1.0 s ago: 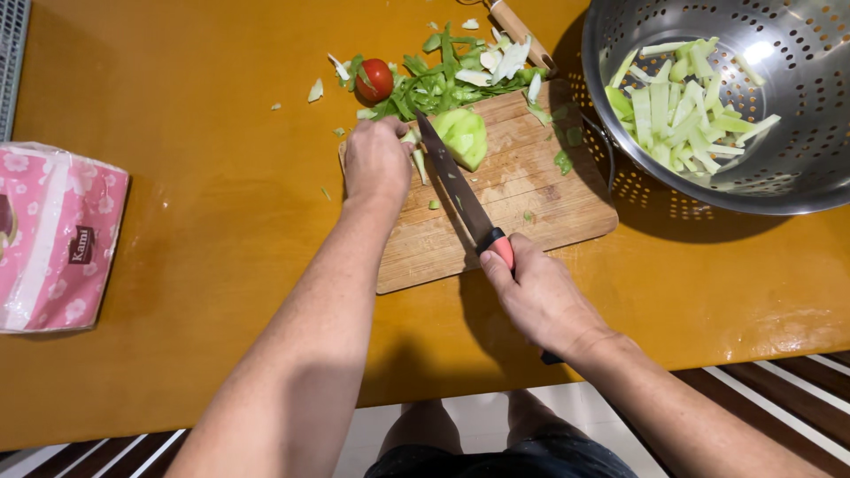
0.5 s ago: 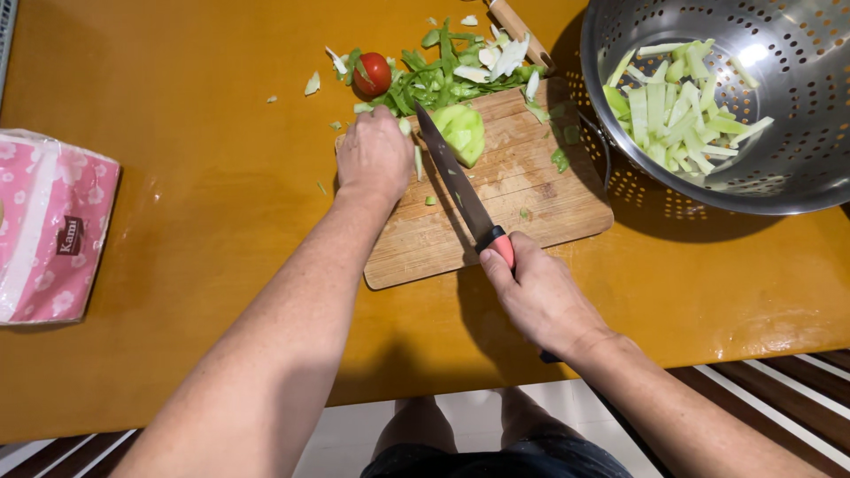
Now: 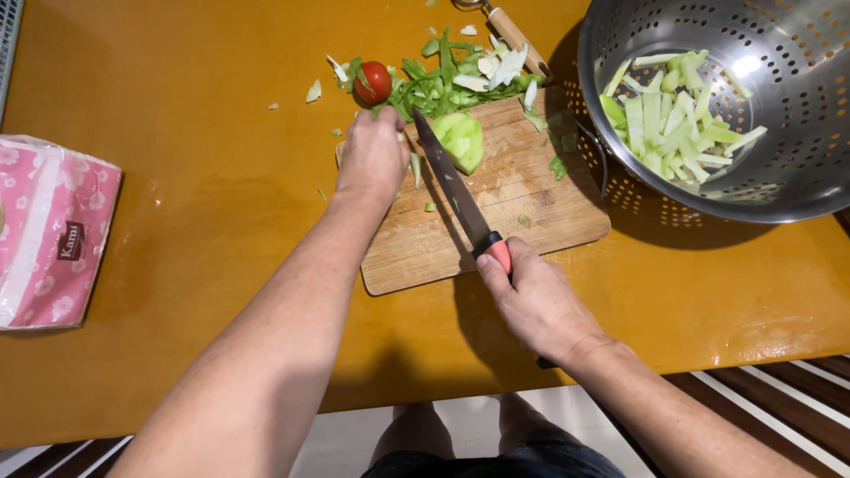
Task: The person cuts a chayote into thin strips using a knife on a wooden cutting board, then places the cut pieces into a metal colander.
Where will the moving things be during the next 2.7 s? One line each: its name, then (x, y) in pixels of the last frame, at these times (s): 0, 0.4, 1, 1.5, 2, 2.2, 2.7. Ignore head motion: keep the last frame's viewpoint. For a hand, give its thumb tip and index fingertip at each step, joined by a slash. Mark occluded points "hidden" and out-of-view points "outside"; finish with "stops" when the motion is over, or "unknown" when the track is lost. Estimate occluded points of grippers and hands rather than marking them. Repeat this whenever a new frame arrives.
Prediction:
kitchen knife with red and black handle: (469, 215) (420, 251) (425, 232) (418, 240) (463, 213) (469, 220) (461, 244)
small pale green chayote slice: (366, 148) (332, 162) (382, 188) (386, 191) (381, 188) (381, 181) (388, 179)
left hand: (394, 145)/(396, 125) (340, 166)/(327, 144) (375, 194)/(369, 178) (374, 199)/(370, 185) (382, 196)/(371, 182) (392, 184)/(372, 165) (409, 182)/(391, 163)
right hand: (483, 259)/(498, 274) (446, 287)/(463, 290) (446, 273)/(465, 275) (440, 280)/(458, 282) (480, 253)/(502, 258) (479, 250)/(501, 256) (471, 266)/(485, 288)

